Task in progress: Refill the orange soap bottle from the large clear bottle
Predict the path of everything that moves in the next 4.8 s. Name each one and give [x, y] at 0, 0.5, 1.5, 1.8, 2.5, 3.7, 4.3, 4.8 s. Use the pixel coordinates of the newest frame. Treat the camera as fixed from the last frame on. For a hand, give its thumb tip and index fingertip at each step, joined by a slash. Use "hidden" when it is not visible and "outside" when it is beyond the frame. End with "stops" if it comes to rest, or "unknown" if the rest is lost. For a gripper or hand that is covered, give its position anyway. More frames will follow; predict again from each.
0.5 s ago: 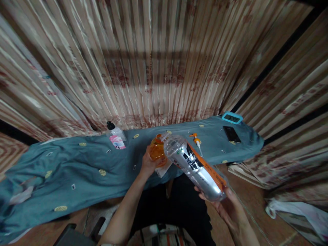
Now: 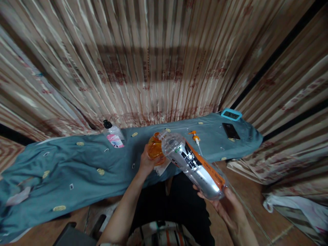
left hand: [163, 155]/[155, 145] [163, 155]/[155, 145] [164, 156]/[155, 145] [164, 156]/[155, 145] [164, 156]/[155, 145] [159, 153]/[153, 140] [157, 145]/[154, 141] unknown
right hand: [223, 184]/[210, 173] [221, 195]/[212, 176] [221, 194]/[211, 179] [221, 195]/[211, 179] [219, 195]/[208, 175] [217, 197]/[210, 176] stops

